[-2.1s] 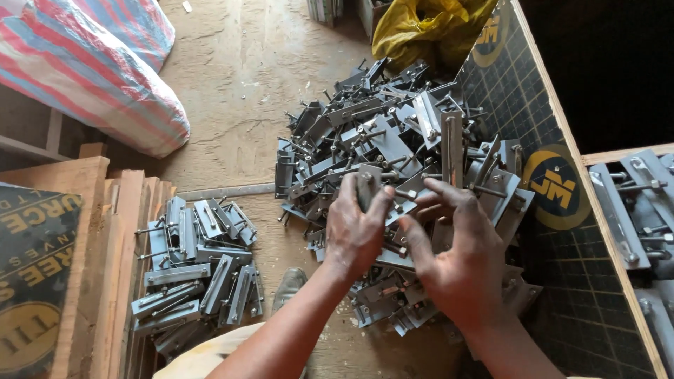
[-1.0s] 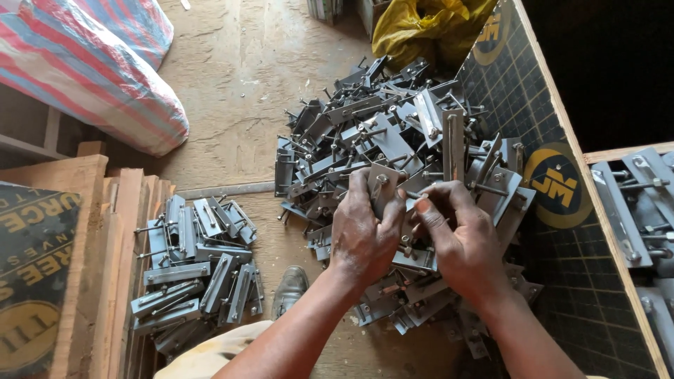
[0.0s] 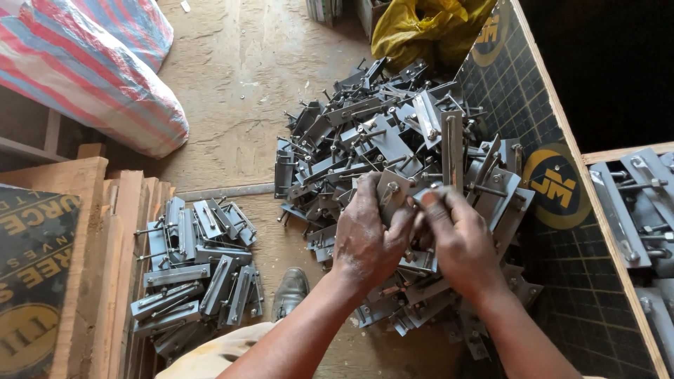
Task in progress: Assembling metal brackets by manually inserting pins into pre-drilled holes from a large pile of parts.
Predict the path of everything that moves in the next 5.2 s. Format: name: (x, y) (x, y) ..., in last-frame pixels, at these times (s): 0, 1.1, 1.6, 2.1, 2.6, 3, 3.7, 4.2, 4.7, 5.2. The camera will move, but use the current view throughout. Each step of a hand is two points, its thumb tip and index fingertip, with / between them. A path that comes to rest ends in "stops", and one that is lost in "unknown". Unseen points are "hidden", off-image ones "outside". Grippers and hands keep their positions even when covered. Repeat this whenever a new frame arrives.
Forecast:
grey metal bracket with bolts: (389, 204) (384, 199) (389, 201) (390, 201) (394, 203) (392, 215) (394, 219) stops
left hand: (407, 202)/(390, 184) (403, 196)/(383, 178) (405, 201)/(386, 180) (406, 201)/(388, 177) (409, 201)/(392, 182) (405, 207)/(412, 215) (406, 217)/(412, 211) (408, 221)/(416, 208) stops
right hand: (433, 189)/(421, 212) (412, 203)/(409, 207) (429, 189)/(414, 233) (420, 199)/(415, 215) (429, 191)/(426, 233) (427, 201)/(417, 193) (428, 201)/(420, 204) (433, 193)/(423, 219) (433, 194)/(426, 220) (428, 194)/(418, 221)

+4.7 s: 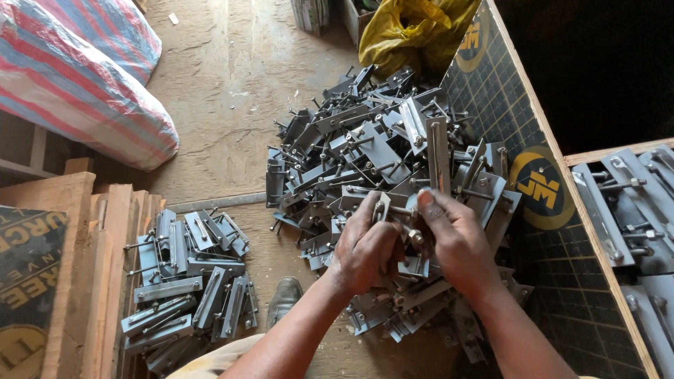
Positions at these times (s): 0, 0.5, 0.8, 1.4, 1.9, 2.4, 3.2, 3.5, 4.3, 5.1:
grey metal bracket with bolts: (383, 226) (384, 227) (381, 226) (360, 218) (342, 219) (347, 216) (348, 223) (345, 225) (362, 235) (365, 237)
left hand: (394, 227)/(401, 214) (395, 232)/(405, 216) (390, 225)/(397, 210) (358, 193)/(369, 182) (346, 182)/(347, 186) (359, 184)/(347, 198) (355, 185)/(353, 192) (349, 182)/(348, 194) (364, 189)/(368, 203) (366, 190)/(370, 206)
right hand: (418, 201)/(413, 226) (413, 201)/(405, 228) (408, 206)/(408, 217) (409, 205)/(403, 234) (377, 242)/(387, 222) (385, 236)/(388, 252) (383, 242)/(390, 253) (377, 247)/(379, 228) (377, 244)/(380, 234) (375, 243)/(408, 248)

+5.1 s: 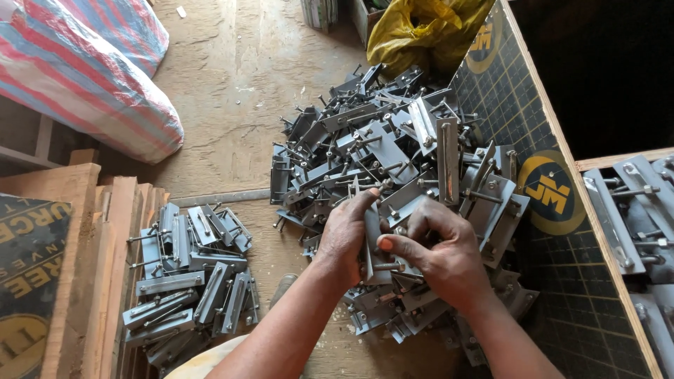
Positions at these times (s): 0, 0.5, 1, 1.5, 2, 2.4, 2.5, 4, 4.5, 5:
grey metal bracket with bolts: (372, 236) (375, 237) (375, 237) (375, 237) (376, 237) (374, 236) (373, 236) (362, 226) stops
left hand: (373, 188)/(377, 204) (377, 190)/(380, 206) (376, 190)/(385, 204) (376, 191)/(380, 209) (377, 192)/(382, 209) (376, 191)/(383, 204) (374, 191)/(381, 207) (344, 180)/(367, 184) stops
right hand: (382, 242)/(415, 248) (384, 247)/(402, 232) (394, 243)/(383, 228) (380, 241)/(410, 244) (384, 245)/(385, 215) (390, 239)/(385, 227) (382, 237)/(393, 233) (388, 256)/(391, 263) (390, 248)/(408, 272) (388, 251)/(396, 264)

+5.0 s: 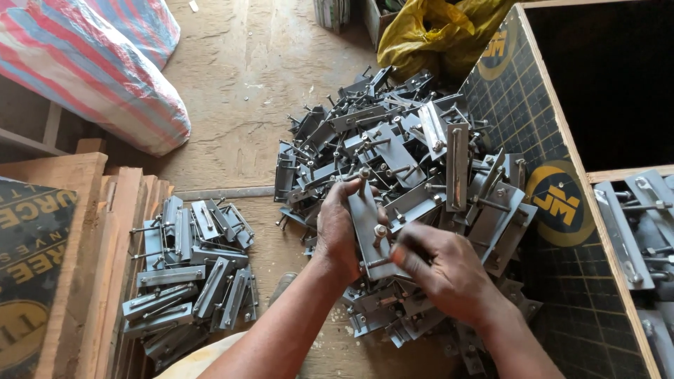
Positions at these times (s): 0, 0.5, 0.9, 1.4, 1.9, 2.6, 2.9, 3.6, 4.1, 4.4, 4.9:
left hand: (352, 181)/(376, 188) (351, 182)/(375, 190) (356, 182)/(378, 189) (357, 181)/(379, 190) (359, 182)/(379, 188) (360, 182)/(380, 191) (363, 182)/(384, 192) (362, 182)/(382, 193) (357, 180)/(381, 191) (365, 185)/(386, 194) (367, 188)/(400, 193)
right hand: (394, 254)/(400, 267) (388, 268)/(394, 259) (391, 259)/(393, 272) (380, 274)/(395, 256) (387, 262)/(402, 276) (385, 267)/(388, 260) (382, 272)/(396, 260) (382, 266)/(402, 275) (381, 267)/(397, 266) (386, 258)/(402, 277) (411, 224)/(405, 233)

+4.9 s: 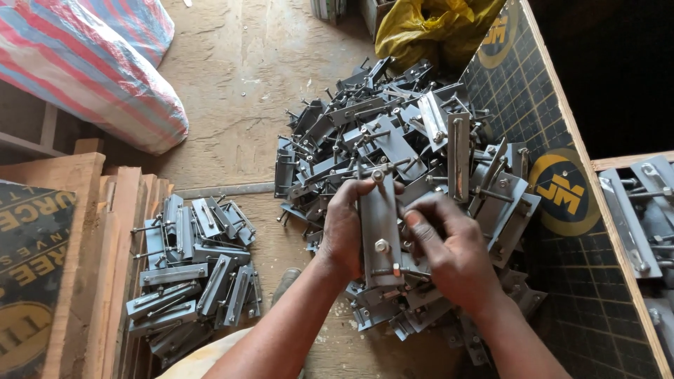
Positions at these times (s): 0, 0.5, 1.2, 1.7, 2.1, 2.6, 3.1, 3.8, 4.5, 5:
grey metal bracket with bolts: (380, 227) (392, 230) (391, 234) (393, 236) (392, 236) (399, 238) (397, 240) (387, 233) (367, 227) (347, 185)
left hand: (367, 182)/(401, 186) (393, 187)/(416, 189) (385, 187)/(405, 210) (393, 185)/(396, 200) (389, 179)/(411, 206) (391, 180)/(424, 210) (393, 179)/(415, 203) (369, 169)/(406, 192) (376, 197)/(377, 187) (291, 212)/(326, 148)
right hand: (413, 217)/(407, 227) (396, 213)/(399, 218) (393, 230)/(397, 224) (394, 229)/(403, 225) (397, 226)/(399, 217) (402, 227)/(405, 220) (401, 227)/(405, 225) (413, 205)/(400, 204) (421, 212)/(405, 201) (423, 237)/(431, 197)

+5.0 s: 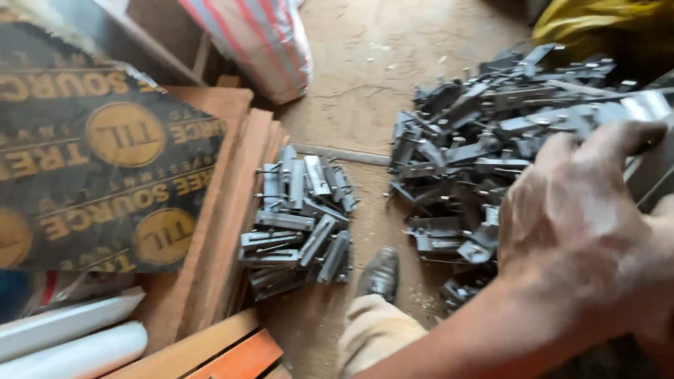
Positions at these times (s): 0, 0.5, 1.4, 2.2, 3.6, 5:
grey metal bracket with bolts: (648, 179) (291, 213) (259, 189) (263, 205) stops
grey metal bracket with bolts: outside outside outside outside outside (654, 228)
left hand: (673, 195)/(654, 127) (313, 216)/(288, 203) (282, 221)/(262, 200) (454, 207)/(446, 209) (661, 196)/(632, 206) outside
right hand: (615, 260)/(638, 217) (314, 220)/(316, 194) (316, 247)/(313, 243) (544, 287)/(552, 282) outside outside

